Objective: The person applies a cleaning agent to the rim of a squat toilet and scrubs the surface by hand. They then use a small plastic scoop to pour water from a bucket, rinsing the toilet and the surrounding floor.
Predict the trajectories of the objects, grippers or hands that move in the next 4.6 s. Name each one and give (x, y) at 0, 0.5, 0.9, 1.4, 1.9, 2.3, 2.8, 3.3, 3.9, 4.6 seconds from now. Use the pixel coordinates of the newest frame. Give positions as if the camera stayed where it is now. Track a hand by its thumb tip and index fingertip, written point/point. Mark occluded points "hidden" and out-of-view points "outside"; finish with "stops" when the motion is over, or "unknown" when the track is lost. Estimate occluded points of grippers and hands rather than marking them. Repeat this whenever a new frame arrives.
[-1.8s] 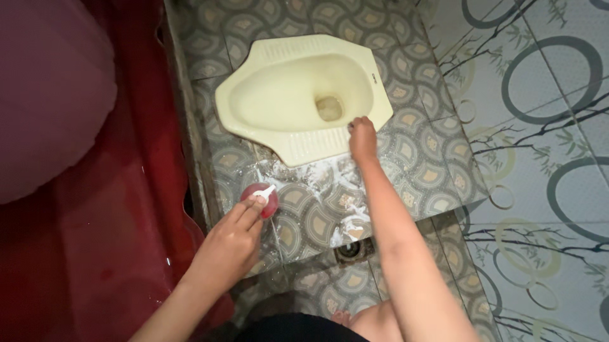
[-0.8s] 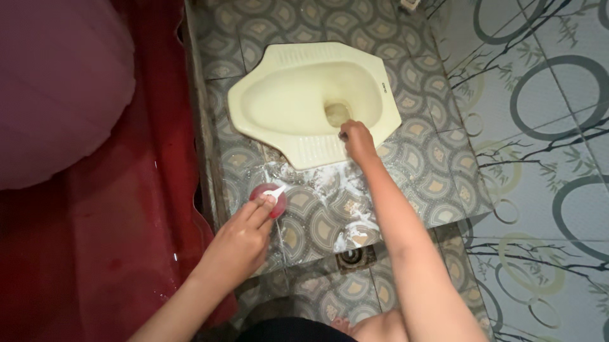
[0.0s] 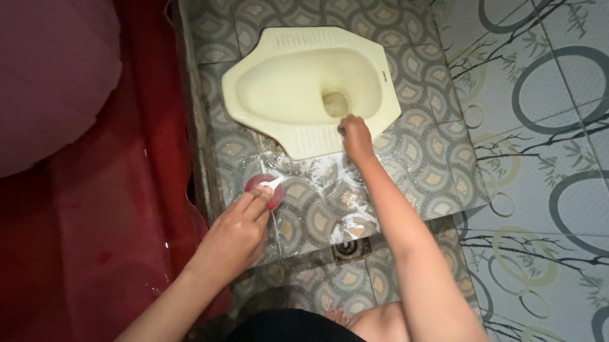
pink soap bottle with white pump: (265, 191) (263, 192) (266, 196) (263, 195) (263, 195) (263, 195) (265, 199) (263, 201) (260, 205) (259, 199)
small steel wool scrubber: (342, 129) (338, 125) (345, 136) (343, 142) (344, 147) (341, 134) (342, 127) (341, 133) (342, 136) (341, 129)
right hand: (345, 130)/(340, 129) (343, 128)/(339, 127) (349, 137)/(345, 135) (345, 144)/(344, 144) (344, 148)/(344, 145) (342, 136)/(341, 134) (343, 129)/(342, 127) (345, 136)/(340, 133) (344, 137)/(342, 135) (342, 130)/(342, 128)

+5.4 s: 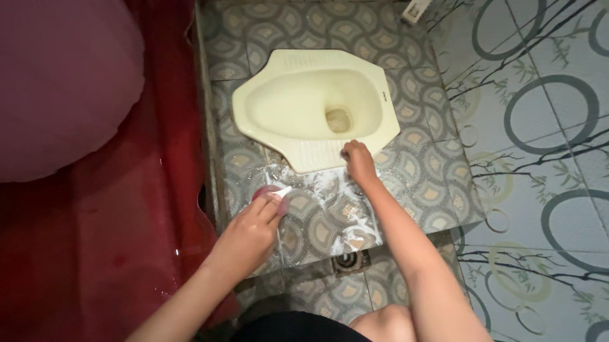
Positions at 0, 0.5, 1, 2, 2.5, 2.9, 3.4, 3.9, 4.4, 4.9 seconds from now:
small steel wool scrubber: (344, 154) (343, 147) (344, 143) (339, 154) (341, 158) (333, 141) (334, 145) (336, 149) (344, 152) (360, 150)
left hand: (268, 231)/(281, 202) (268, 230)/(278, 208) (270, 234)/(279, 213) stops
right hand: (346, 156)/(344, 154) (344, 149)/(342, 147) (349, 147)/(344, 144) (341, 156)/(340, 154) (342, 161)/(341, 159) (337, 144)/(334, 143) (338, 146)/(335, 146) (341, 151)/(337, 150) (347, 157)/(342, 155) (360, 153)/(358, 150)

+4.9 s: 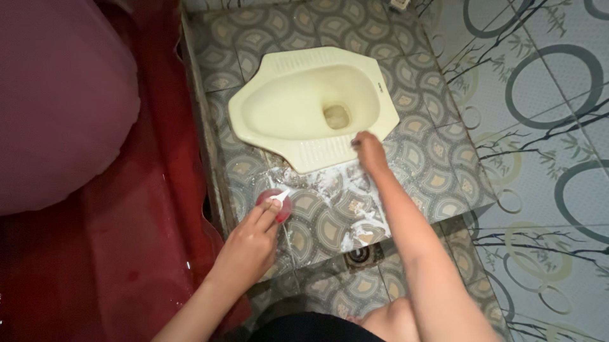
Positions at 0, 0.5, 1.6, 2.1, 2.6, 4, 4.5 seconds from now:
small steel wool scrubber: (356, 143) (334, 157) (330, 152) (348, 147) (323, 149) (354, 137) (356, 138)
right hand: (356, 147)/(354, 144) (335, 159)/(335, 158) (337, 156)/(332, 154) (352, 149)/(349, 146) (329, 152)/(326, 147) (356, 138)/(356, 137) (360, 139)/(357, 136)

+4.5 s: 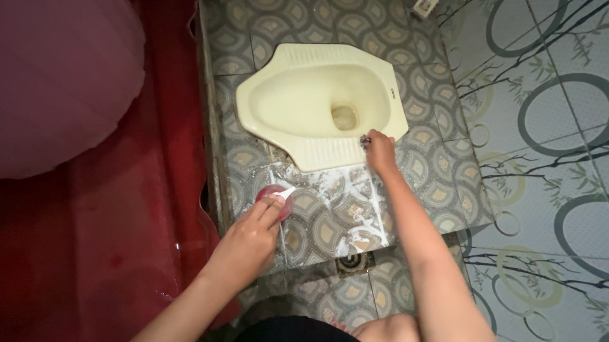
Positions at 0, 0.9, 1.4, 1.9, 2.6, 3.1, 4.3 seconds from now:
pink soap bottle with white pump: (275, 201) (289, 206) (296, 207) (302, 194) (306, 178) (305, 174) (301, 173)
small steel wool scrubber: (365, 142) (375, 158) (350, 164) (350, 167) (342, 158) (374, 146) (371, 146)
left hand: (267, 240)/(274, 221) (282, 212)/(284, 192) (288, 196)/(286, 188) (290, 194)/(299, 172) (289, 196)/(301, 175) (288, 196)/(302, 164) (290, 197)/(299, 169)
right hand: (369, 143)/(367, 140) (380, 163)/(378, 158) (357, 170)/(352, 163) (354, 171)/(353, 163) (343, 163)/(343, 160) (371, 149)/(372, 147) (372, 147)/(372, 146)

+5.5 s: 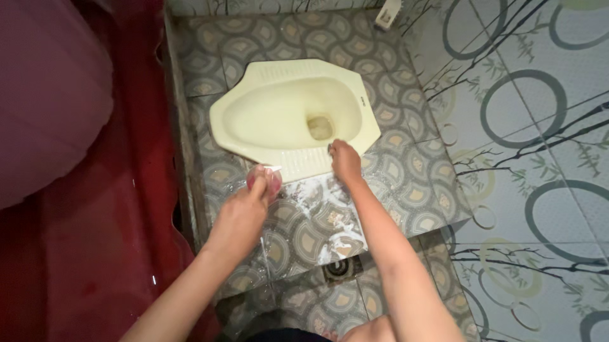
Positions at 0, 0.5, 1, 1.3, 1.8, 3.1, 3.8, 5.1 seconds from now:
small steel wool scrubber: (331, 149) (338, 149) (333, 150) (331, 144) (331, 154) (322, 155) (320, 143) hidden
right hand: (336, 151)/(337, 151) (340, 151)/(342, 151) (337, 149)/(336, 149) (333, 146)/(333, 146) (334, 156)/(334, 155) (327, 159)/(323, 158) (326, 150)/(321, 148) (328, 165)/(327, 165)

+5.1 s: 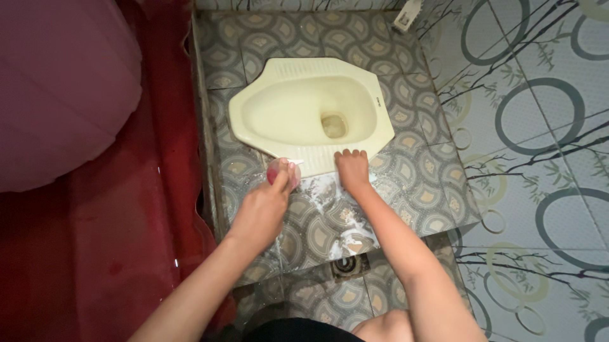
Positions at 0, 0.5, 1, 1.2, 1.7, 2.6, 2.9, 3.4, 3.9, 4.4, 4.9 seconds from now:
small steel wool scrubber: hidden (367, 142) (341, 158) (342, 162) (344, 165) (332, 144) (338, 164) (338, 163) (336, 167) (338, 168) (357, 143)
left hand: (268, 206)/(287, 164) (269, 210)/(288, 169) (278, 202)/(290, 169) (271, 209)/(288, 174) (271, 208)/(289, 173) (271, 207)/(290, 168) (270, 208)/(289, 171) (276, 203)/(286, 174) (273, 204)/(286, 175) (277, 207)/(289, 177) (278, 206)/(291, 179)
right hand: (341, 162)/(340, 162) (361, 143)/(368, 140) (345, 162)/(343, 156) (345, 163)/(343, 160) (350, 168)/(346, 164) (342, 147)/(336, 144) (349, 168)/(342, 165) (349, 169)/(343, 165) (346, 169)/(340, 168) (346, 170)/(341, 170) (356, 146)/(357, 143)

